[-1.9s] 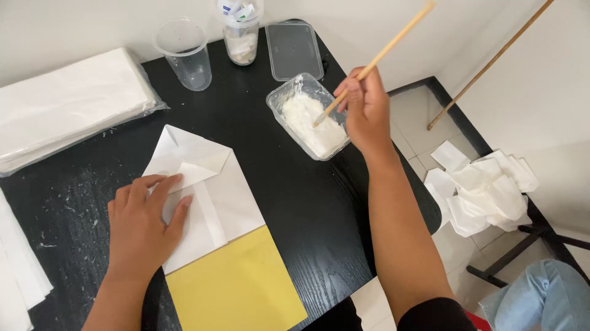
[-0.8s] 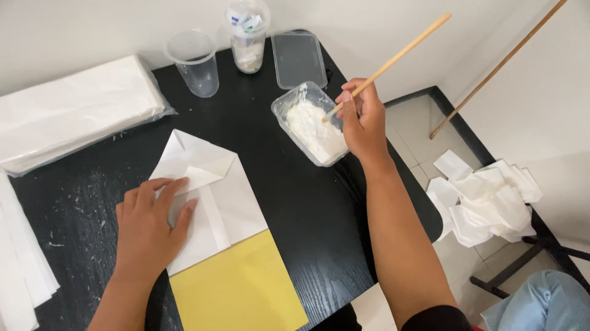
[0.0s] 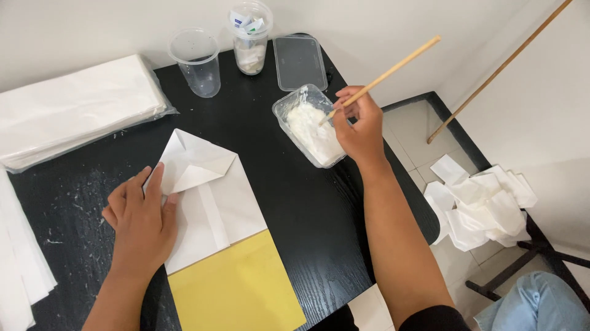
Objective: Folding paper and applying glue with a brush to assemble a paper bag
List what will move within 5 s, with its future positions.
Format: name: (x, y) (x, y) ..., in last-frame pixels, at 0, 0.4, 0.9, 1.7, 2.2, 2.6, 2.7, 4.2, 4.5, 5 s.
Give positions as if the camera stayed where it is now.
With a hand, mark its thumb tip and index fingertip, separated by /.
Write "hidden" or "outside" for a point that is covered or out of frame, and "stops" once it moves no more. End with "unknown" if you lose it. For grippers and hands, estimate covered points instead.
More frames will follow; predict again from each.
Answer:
wooden glue brush: (380, 80) (392, 79) (392, 83) (392, 81) (392, 81) (373, 96) (359, 104) (276, 136) (265, 142) (263, 142)
white paper bag on yellow card template: (222, 239) (238, 253) (240, 255) (246, 258) (249, 263) (251, 263) (252, 264) (249, 253) stops
left hand: (172, 199)/(160, 169) (201, 210)/(191, 188) (201, 210)/(188, 200) (214, 213)/(201, 190) (214, 214)/(196, 191) (263, 236)/(246, 189) (265, 235)/(247, 188) (256, 219)/(223, 178) stops
right hand: (339, 108)/(336, 96) (342, 100)/(342, 93) (345, 106)/(343, 95) (344, 105)/(343, 93) (345, 105)/(344, 92) (355, 97)/(357, 90) (342, 106)/(344, 97) (221, 159)/(232, 142) (211, 170)/(216, 151) (212, 169)/(213, 152)

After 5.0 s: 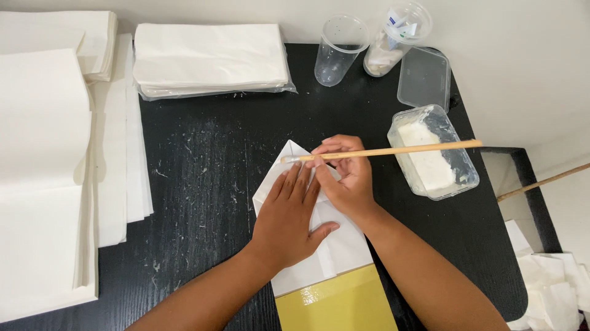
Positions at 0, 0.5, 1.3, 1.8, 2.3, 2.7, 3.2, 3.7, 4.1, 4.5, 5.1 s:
wooden glue brush: (381, 152) (391, 150) (381, 153) (387, 154) (386, 155) (383, 161) (386, 159) (383, 170) (386, 168) (382, 163) (384, 144)
left hand: (340, 225)/(318, 174) (340, 226)/(318, 174) (340, 227)/(319, 174) (340, 225)/(319, 173) (340, 225)/(320, 172) (340, 224)/(319, 173) (340, 224)/(319, 172) (339, 226)/(318, 173) (338, 227)/(319, 175) (339, 225)/(319, 173) (337, 236)/(314, 171)
right hand: (316, 160)/(326, 144) (325, 151)/(337, 137) (318, 157)/(327, 142) (322, 153)/(331, 140) (324, 152)/(329, 143) (320, 155)/(328, 154) (322, 154)/(331, 154) (319, 160)/(327, 162) (319, 163)/(327, 161) (321, 155)/(327, 153) (325, 141)/(331, 133)

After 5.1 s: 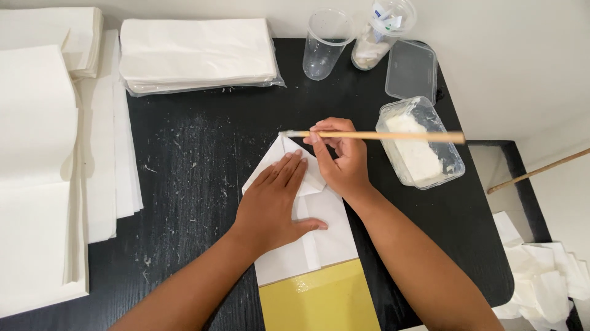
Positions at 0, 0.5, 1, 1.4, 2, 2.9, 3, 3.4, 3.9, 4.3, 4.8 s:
wooden glue brush: (372, 135) (382, 143) (377, 142) (387, 145) (380, 140) (404, 128) (401, 134) (401, 127) (398, 123) (361, 137) (379, 143)
left hand: (328, 227)/(304, 164) (328, 227)/(305, 164) (327, 226)/(305, 163) (327, 226)/(305, 163) (326, 226)/(305, 166) (320, 209)/(302, 169) stops
right hand: (314, 134)/(319, 126) (319, 139)/(328, 131) (320, 143)/(324, 134) (322, 145)/(328, 137) (321, 145)/(328, 133) (338, 145)/(346, 127) (334, 143)/(344, 125) (336, 142)/(346, 124) (335, 142)/(344, 125) (305, 155)/(311, 138) (318, 141)/(326, 133)

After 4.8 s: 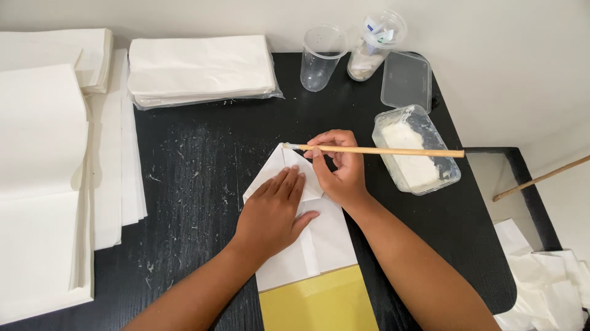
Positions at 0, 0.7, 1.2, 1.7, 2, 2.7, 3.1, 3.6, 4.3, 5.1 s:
wooden glue brush: (373, 150) (391, 141) (392, 139) (370, 141) (364, 147) (368, 132) (354, 141) (430, 162) (420, 152) (426, 156)
left hand: (319, 213)/(302, 176) (317, 212)/(302, 177) (317, 213)/(302, 177) (319, 213)/(303, 175) (318, 213)/(304, 175) (316, 213)/(302, 176) (320, 214)/(303, 175) (316, 216)/(300, 177) (322, 213)/(321, 183) (289, 194)/(264, 153)
right hand: (315, 149)/(322, 141) (330, 149)/(338, 139) (327, 149)/(336, 136) (313, 151)/(319, 136) (312, 148)/(315, 137) (314, 139)/(319, 134) (300, 156)/(304, 146) (369, 129)/(369, 131) (432, 148)/(411, 133) (414, 144)/(420, 130)

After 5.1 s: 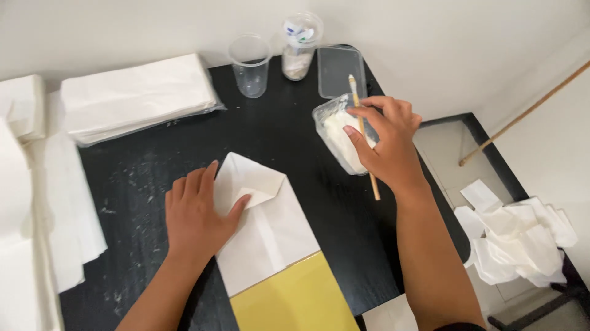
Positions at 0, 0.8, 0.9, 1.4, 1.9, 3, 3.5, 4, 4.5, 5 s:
white paper bag on yellow card template: (269, 252) (266, 249) (264, 247) (255, 263) (254, 263) (260, 261) (261, 261) (257, 260) stops
left hand: (246, 199)/(213, 165) (244, 195)/(204, 159) (242, 194)/(201, 156) (219, 190)/(210, 160) (219, 200)/(222, 157) (231, 199)/(224, 162) (206, 183)/(194, 149) (228, 196)/(215, 159) (221, 189)/(217, 161) (223, 191)/(213, 158)
right hand: (344, 130)/(346, 116) (247, 173)/(266, 166) (244, 172)/(264, 164) (232, 204)/(246, 182) (239, 194)/(253, 173) (248, 175)/(257, 166) (248, 174)/(259, 165) (245, 177)/(258, 164) (249, 175)/(260, 163) (244, 179)/(257, 163)

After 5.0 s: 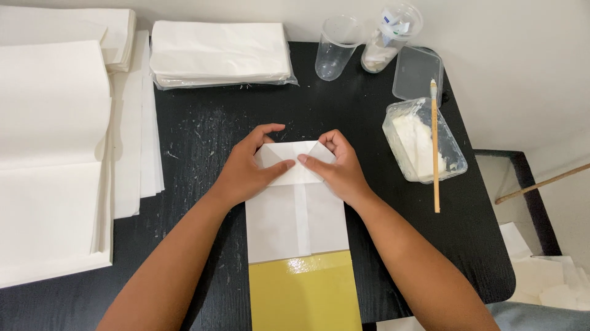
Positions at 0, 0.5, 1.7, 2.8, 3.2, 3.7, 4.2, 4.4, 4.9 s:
left hand: (286, 163)/(283, 128) (276, 148)/(279, 127) (281, 161)/(273, 124) (283, 162)/(275, 128) (282, 161)/(276, 129) (260, 143)/(275, 131) (280, 159)/(273, 129) (279, 156)/(274, 127) (283, 162)/(280, 131)
right hand: (302, 157)/(318, 145) (305, 152)/(320, 143) (298, 173)/(295, 162) (311, 157)/(305, 148) (307, 164)/(301, 148) (303, 170)/(299, 145) (295, 191)/(297, 140) (297, 183)/(299, 144) (308, 154)/(314, 145)

